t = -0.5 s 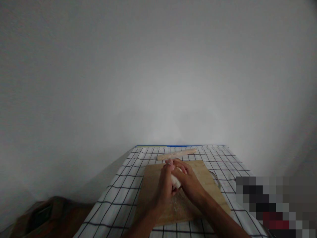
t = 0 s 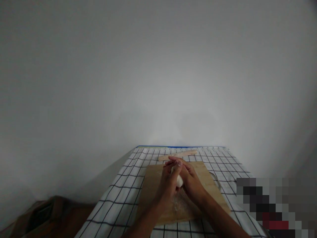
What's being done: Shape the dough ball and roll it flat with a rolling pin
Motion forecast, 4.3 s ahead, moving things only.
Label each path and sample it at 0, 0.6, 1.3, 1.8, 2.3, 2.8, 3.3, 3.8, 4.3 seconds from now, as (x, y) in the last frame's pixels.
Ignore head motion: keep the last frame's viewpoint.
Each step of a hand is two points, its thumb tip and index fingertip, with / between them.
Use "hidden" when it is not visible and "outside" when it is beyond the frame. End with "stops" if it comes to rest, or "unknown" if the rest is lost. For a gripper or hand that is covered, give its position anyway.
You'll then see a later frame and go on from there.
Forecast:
white dough ball: (177, 178) (170, 163) (166, 168) (172, 161) (172, 167) (172, 166) (174, 165) (174, 162) (178, 164)
left hand: (181, 161)/(181, 169) (164, 153)/(171, 154) (166, 155)/(169, 163) (170, 154)/(176, 155) (167, 156)/(174, 161) (168, 155)/(177, 162) (170, 157)/(180, 162) (176, 159)/(183, 162) (175, 157)/(186, 163)
right hand: (178, 162)/(170, 158) (175, 162)/(174, 156) (167, 176)/(171, 157) (178, 161)/(176, 153) (168, 174)/(169, 157) (172, 168)/(170, 159) (171, 172)/(170, 157) (174, 166)/(174, 155) (176, 163)/(173, 159)

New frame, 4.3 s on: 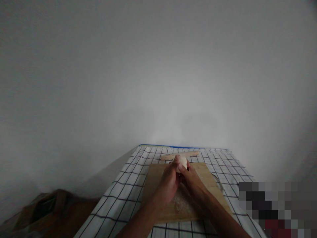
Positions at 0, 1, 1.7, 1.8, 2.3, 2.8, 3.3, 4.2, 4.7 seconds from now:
white dough ball: (182, 164) (180, 165) (178, 165) (179, 165) (175, 162) stops
left hand: (179, 157)/(189, 163) (179, 156)/(184, 164) (173, 154)/(183, 170) (173, 154)/(183, 170) (171, 153)/(181, 156) (172, 154)/(177, 161) (171, 154)/(176, 163) (170, 152)/(176, 161) unknown
right hand: (180, 163)/(176, 159) (182, 163)/(175, 164) (183, 163)/(178, 172) (176, 169)/(174, 170) (173, 171)/(174, 158) (173, 174)/(175, 156) (176, 170)/(175, 168) (179, 168)/(175, 162) (179, 168)/(176, 164)

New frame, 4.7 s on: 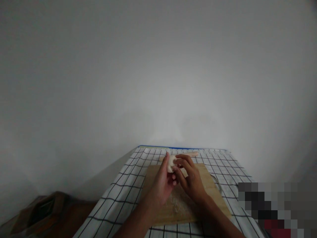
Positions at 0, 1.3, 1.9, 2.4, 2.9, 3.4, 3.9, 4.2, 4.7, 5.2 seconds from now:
white dough ball: (172, 163) (171, 163) (173, 162) (173, 163) (170, 163) (174, 160) (179, 162) (179, 178) (181, 171) (190, 179)
right hand: (177, 169)/(174, 165) (177, 168)/(174, 162) (177, 168)/(175, 162) (176, 169)/(179, 157) (174, 170)/(174, 159) (174, 170)/(179, 153) (176, 168)/(180, 156) (188, 156)/(184, 164) (195, 152)/(188, 158) (193, 152)/(187, 158)

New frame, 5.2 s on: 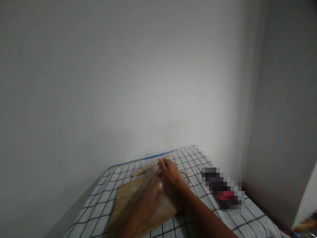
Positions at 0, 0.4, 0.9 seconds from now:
left hand: (162, 187)/(165, 173) (145, 174)/(150, 171) (151, 183)/(157, 176)

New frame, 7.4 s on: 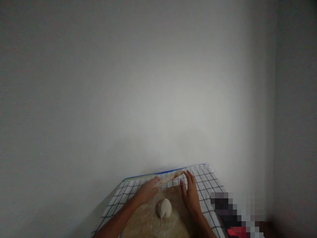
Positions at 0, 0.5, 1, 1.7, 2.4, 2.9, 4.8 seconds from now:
wooden rolling pin: (166, 179) (166, 206) (163, 208) (166, 217) (161, 223) (164, 216) (166, 210)
right hand: (183, 181)/(183, 173) (178, 192)/(180, 200) (170, 193)/(173, 196) (178, 205)/(179, 208) (176, 206)/(180, 219) (172, 196)/(179, 206) (173, 193)/(179, 202)

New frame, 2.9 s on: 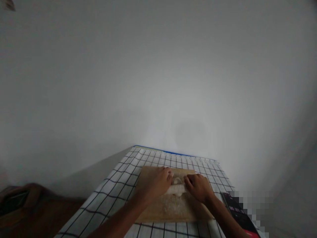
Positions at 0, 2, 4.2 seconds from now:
wooden rolling pin: (174, 189) (175, 185) (176, 182)
right hand: (185, 175)/(188, 186) (186, 173)/(189, 183) (186, 173)/(187, 179)

